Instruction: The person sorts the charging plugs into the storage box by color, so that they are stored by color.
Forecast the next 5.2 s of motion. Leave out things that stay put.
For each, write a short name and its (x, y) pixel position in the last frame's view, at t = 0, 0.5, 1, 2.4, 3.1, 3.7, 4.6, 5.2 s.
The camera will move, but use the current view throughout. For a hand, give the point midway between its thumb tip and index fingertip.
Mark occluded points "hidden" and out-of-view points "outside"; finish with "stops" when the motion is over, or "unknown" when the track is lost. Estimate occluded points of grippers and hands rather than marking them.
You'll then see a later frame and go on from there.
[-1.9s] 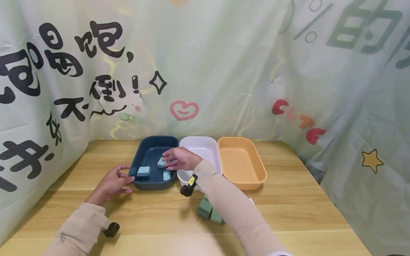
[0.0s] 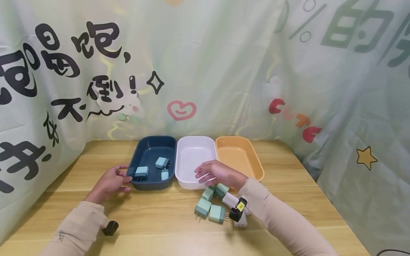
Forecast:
green charging plug: (208, 193) (208, 193) (208, 193) (205, 203) (203, 203) (202, 201) (202, 195) (201, 189)
right hand: (201, 171) (210, 179) (217, 183) (210, 201) (207, 203) (208, 201) (206, 192) (205, 184)

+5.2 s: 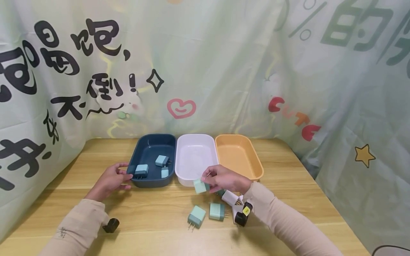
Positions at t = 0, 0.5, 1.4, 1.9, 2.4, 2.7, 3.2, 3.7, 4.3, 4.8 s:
green charging plug: (201, 186) (201, 179) (199, 168) (198, 164) (197, 160) (197, 159) (194, 159) (194, 159) (184, 163) (184, 163)
right hand: (205, 181) (204, 173) (202, 163) (201, 158) (200, 155) (200, 154) (198, 154) (197, 154) (200, 154) (202, 154)

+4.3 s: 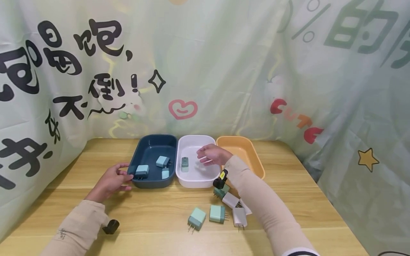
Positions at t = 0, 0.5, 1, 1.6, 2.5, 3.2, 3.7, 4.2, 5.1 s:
green charging plug: (197, 218) (197, 218) (197, 218) (197, 218) (196, 219) (195, 218) (197, 213) (196, 207) (193, 195)
right hand: (201, 155) (203, 155) (204, 167) (199, 189) (198, 215) (199, 217) (198, 213) (196, 205) (194, 193)

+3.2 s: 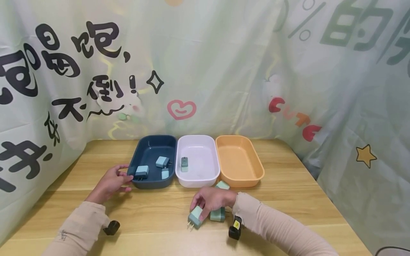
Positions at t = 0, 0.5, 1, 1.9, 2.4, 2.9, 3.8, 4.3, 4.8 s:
green charging plug: (195, 217) (197, 212) (196, 206) (193, 195) (192, 184) (191, 175) (194, 164) (196, 159) (198, 156)
right hand: (199, 217) (199, 212) (196, 204) (193, 193) (192, 181) (193, 171) (196, 161) (198, 156) (200, 153)

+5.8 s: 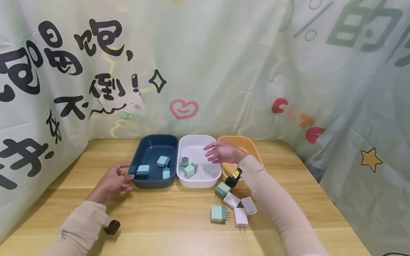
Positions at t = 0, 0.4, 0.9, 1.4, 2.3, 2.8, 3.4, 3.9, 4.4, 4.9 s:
green charging plug: (218, 214) (218, 214) (218, 214) (218, 214) (218, 215) (217, 217) (215, 213) (213, 203) (210, 191) (207, 181)
right hand: (209, 152) (212, 159) (212, 172) (214, 192) (218, 217) (217, 220) (214, 211) (212, 200) (210, 188) (208, 178)

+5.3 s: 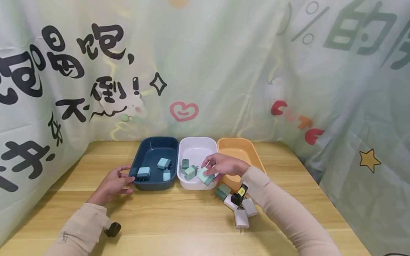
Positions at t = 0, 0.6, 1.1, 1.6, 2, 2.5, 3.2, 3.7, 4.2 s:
green charging plug: (206, 176) (203, 168) (201, 165) (200, 162) stops
right hand: (206, 173) (205, 165) (204, 161) (203, 157) (203, 154) (206, 152) (213, 151) (218, 161) (223, 174)

